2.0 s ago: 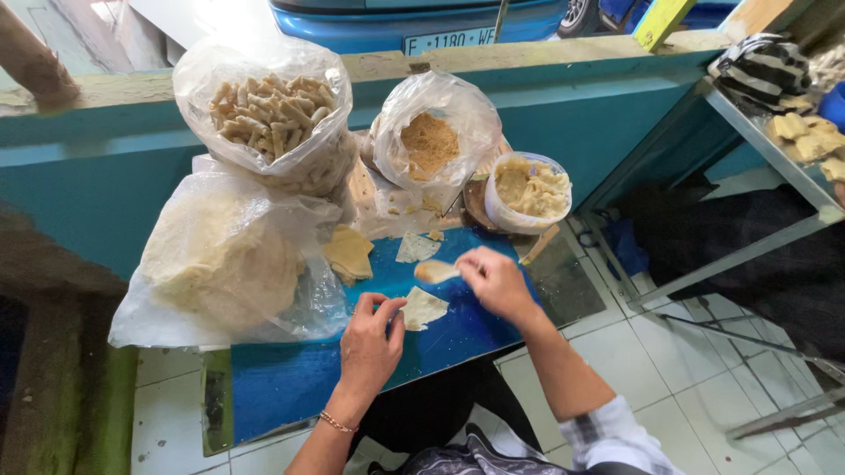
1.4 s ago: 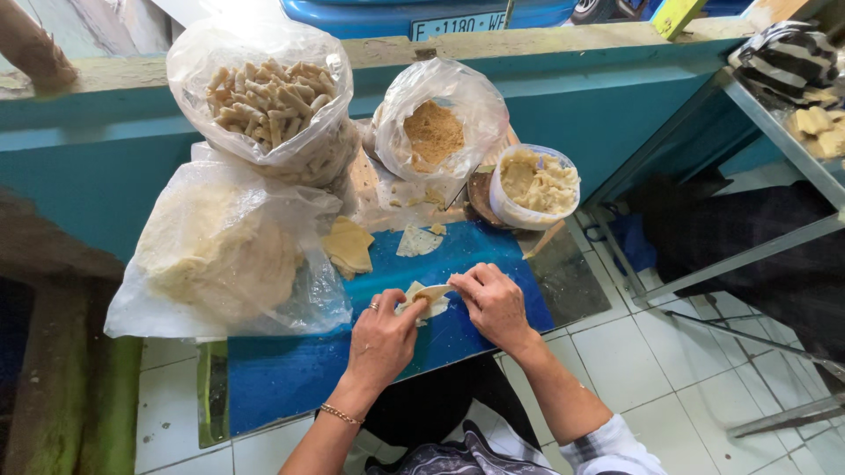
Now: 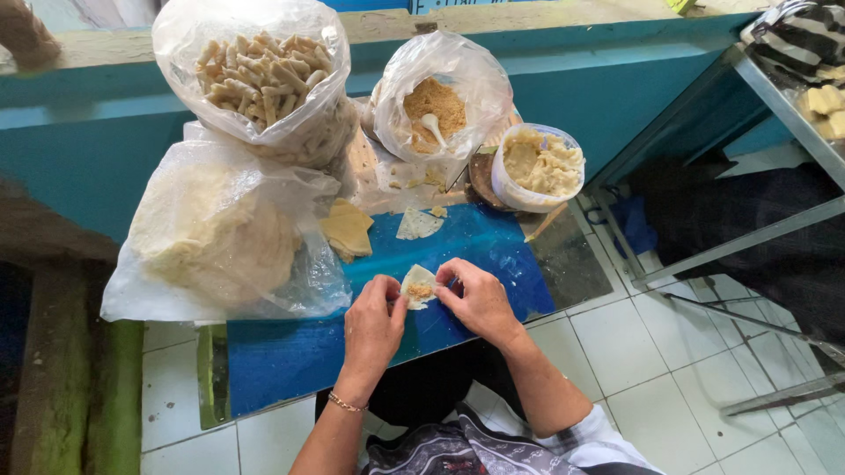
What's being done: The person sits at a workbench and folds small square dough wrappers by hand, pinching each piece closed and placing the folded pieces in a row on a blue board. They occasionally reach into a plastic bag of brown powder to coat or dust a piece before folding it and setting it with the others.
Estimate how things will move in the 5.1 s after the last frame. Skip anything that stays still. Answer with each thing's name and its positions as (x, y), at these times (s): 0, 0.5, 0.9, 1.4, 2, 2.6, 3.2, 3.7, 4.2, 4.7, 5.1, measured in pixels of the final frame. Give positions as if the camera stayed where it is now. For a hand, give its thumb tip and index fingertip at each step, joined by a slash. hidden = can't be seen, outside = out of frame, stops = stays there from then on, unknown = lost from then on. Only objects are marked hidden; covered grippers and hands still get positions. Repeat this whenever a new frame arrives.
perforated thin dough wrapper: (419, 224) (419, 224) (419, 224) (419, 224) (419, 224) (419, 224) (419, 224) (419, 224) (419, 224) (420, 221) (410, 208)
left hand: (403, 297)/(393, 290) (402, 298)/(393, 297) (413, 295)/(402, 285) (410, 294)/(411, 294) (412, 301)/(406, 293) (414, 294)/(406, 293) (415, 293)/(412, 290) (398, 294)/(402, 277) (404, 294)/(408, 285) (405, 246)/(409, 236) (399, 215)/(399, 206)
right hand: (437, 290)/(442, 282) (436, 299)/(432, 280) (432, 301)/(425, 281) (425, 300)/(419, 286) (428, 312)/(424, 304) (424, 309)/(426, 300) (424, 304)/(422, 295) (426, 305)/(420, 278) (323, 57)/(322, 23) (438, 227)/(440, 224) (419, 198)/(424, 192)

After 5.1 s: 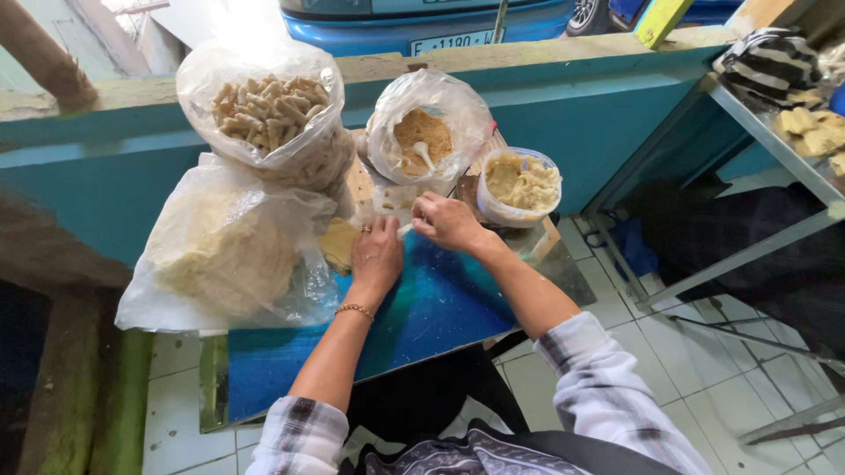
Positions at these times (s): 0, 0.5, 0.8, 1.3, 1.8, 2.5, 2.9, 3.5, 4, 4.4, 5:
perforated thin dough wrapper: (405, 230) (419, 294) stops
thin dough wrapper: hidden hidden hidden hidden hidden (383, 237) (384, 245) (382, 254) (399, 271) (427, 234) (400, 266)
thin dough wrapper: hidden hidden hidden hidden hidden hidden hidden hidden hidden (389, 268) (369, 253)
left hand: (397, 238)/(396, 229) (400, 309)/(402, 304) (401, 327)/(403, 312) (413, 336)/(410, 325) (410, 332)/(409, 321) (370, 252)/(365, 240) (376, 252)/(370, 229) (392, 274)/(373, 233) (394, 274)/(376, 239) (381, 270)/(372, 238) (363, 250)/(360, 229)
right hand: (415, 221)/(420, 216) (444, 300)/(437, 298) (445, 207)/(436, 200) (438, 146)/(438, 147) (410, 183)/(410, 183) (399, 228)/(394, 227) (401, 253)/(395, 242) (395, 274)/(397, 258) (407, 259)/(405, 257) (438, 227)/(435, 227) (415, 276)/(412, 269)

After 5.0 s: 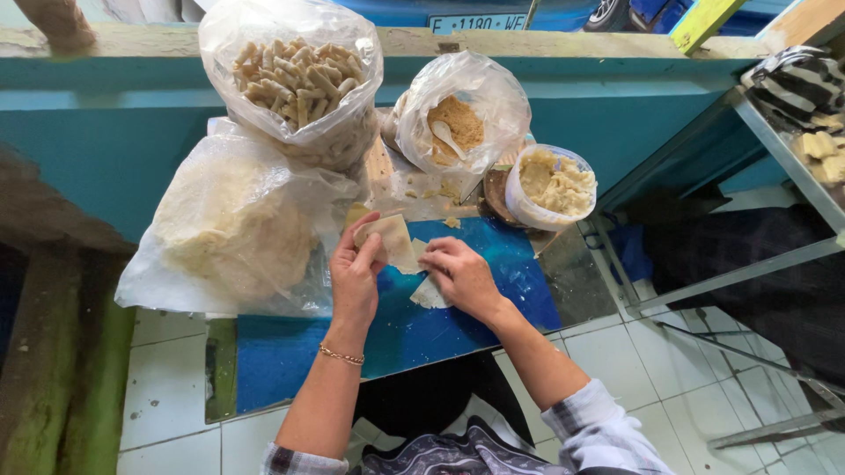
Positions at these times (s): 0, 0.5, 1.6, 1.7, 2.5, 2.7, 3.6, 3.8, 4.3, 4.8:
thin dough wrapper: (385, 240) (404, 269) (428, 296) (427, 297) (422, 273) stops
small stack of dough wrappers: hidden hidden hidden hidden hidden hidden (363, 231) (363, 228) (378, 214) (398, 221)
left hand: (376, 235)/(375, 213) (397, 263)/(406, 246) (407, 296)/(413, 275) (414, 298)/(415, 276) (408, 296)/(408, 288) (410, 295)/(404, 294) (398, 285)/(404, 267) (390, 299)/(398, 276) (356, 236)/(367, 221) (393, 229)/(395, 222)
right hand: (428, 267)/(425, 259) (435, 277)/(443, 269) (455, 295)/(452, 278) (436, 302)/(435, 283) (436, 277)/(440, 269) (442, 280)/(449, 274) (444, 240)/(438, 228) (365, 241)/(365, 215) (393, 202)/(388, 199) (408, 249)/(409, 228)

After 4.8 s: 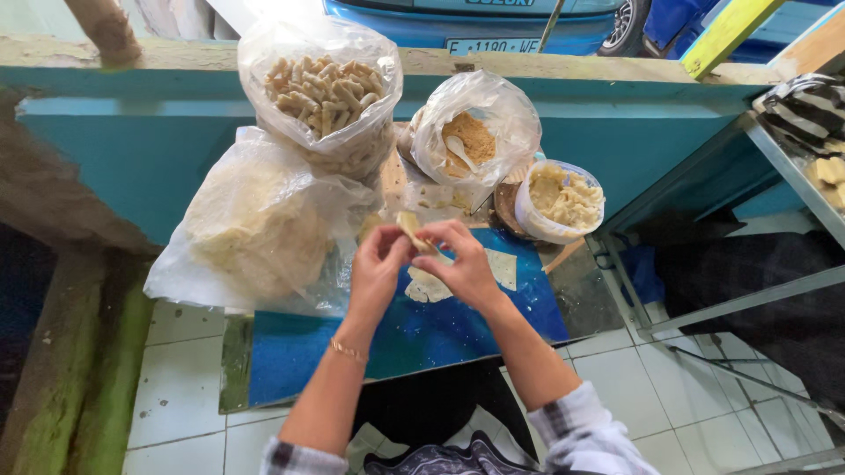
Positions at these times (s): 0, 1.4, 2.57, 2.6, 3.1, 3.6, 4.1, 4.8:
small stack of dough wrappers: (411, 230) (425, 289) (385, 279) (385, 279) (427, 315) (437, 331) (430, 338) (439, 352)
left hand: (406, 238)/(408, 231) (427, 302)/(422, 295) (378, 279)/(372, 268) (378, 279)/(372, 268) (432, 314)/(427, 310) (426, 334)/(434, 329) (430, 341)/(425, 339) (440, 361)/(435, 348)
right hand: (419, 257)/(421, 237) (444, 302)/(442, 297) (443, 333)/(434, 319) (443, 334)/(434, 319) (456, 326)/(461, 313) (443, 350)/(450, 331) (443, 353)/(441, 343) (452, 361)/(449, 358)

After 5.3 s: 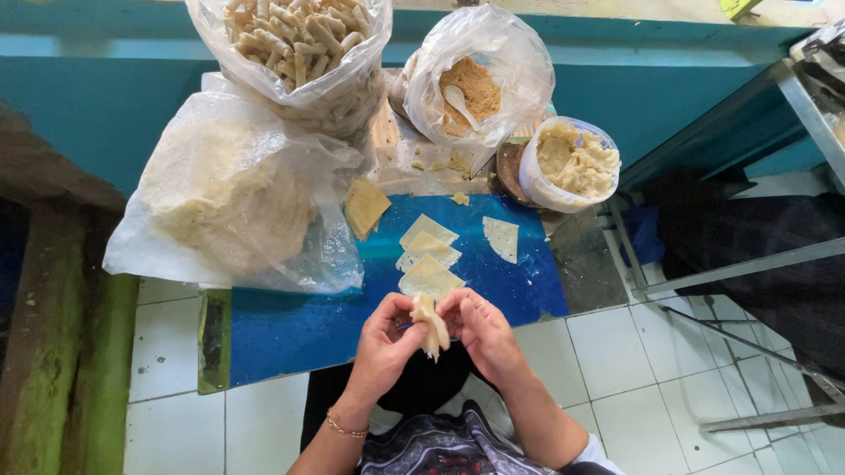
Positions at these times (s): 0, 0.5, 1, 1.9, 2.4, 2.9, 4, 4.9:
small stack of dough wrappers: (428, 325) (412, 352) (369, 337) (400, 328) (420, 330) (406, 341) (407, 328) (362, 205)
thin dough wrapper: hidden (451, 333) (428, 294) stops
thin dough wrapper: hidden hidden hidden hidden hidden (437, 339) (424, 338) (432, 321)
left hand: (428, 325)/(423, 314) (408, 350)/(402, 338) (369, 335)/(361, 324) (401, 325)/(394, 320) (420, 334)/(416, 327) (406, 344)/(401, 335) (397, 342)/(395, 329) (388, 313)/(388, 304)
right hand: (453, 312)/(444, 306) (465, 318)/(457, 315) (439, 315)/(432, 299) (444, 301)/(446, 291) (437, 333)/(433, 326) (455, 322)/(452, 315) (452, 325)/(443, 309) (412, 192)/(413, 170)

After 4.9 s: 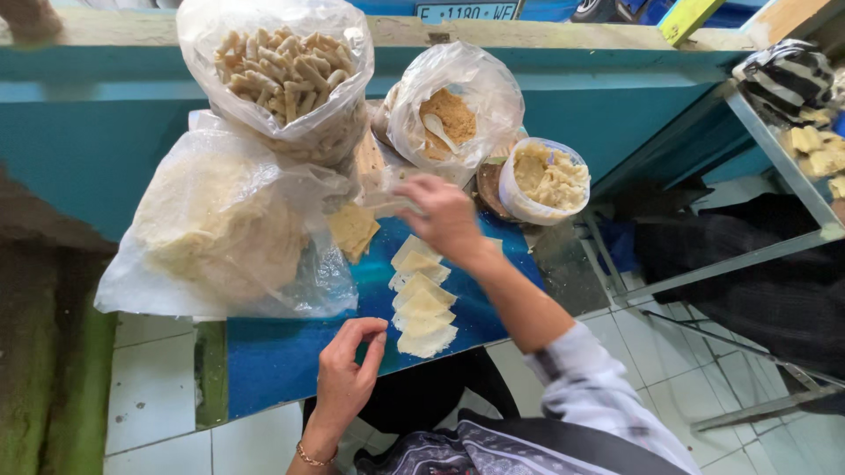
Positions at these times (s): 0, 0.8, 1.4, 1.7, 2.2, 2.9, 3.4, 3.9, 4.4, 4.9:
perforated thin dough wrapper: (495, 245) (487, 256) (490, 228) stops
left hand: (381, 336)/(381, 326) (380, 339)/(379, 330) (378, 347)/(377, 338) (380, 351)/(379, 342) (376, 349)/(375, 340) (377, 343)/(377, 336) (378, 341)/(376, 334) (402, 352)/(404, 339) (411, 356)/(411, 341) (418, 353)/(412, 344)
right hand: (398, 216)/(397, 194) (495, 248)/(499, 243) (508, 234)/(497, 227) (543, 231)/(544, 210) (565, 228)/(575, 218) (566, 221)/(573, 204) (567, 221)/(572, 207) (487, 277)/(464, 267) (453, 308)/(409, 310) (449, 273)/(407, 271)

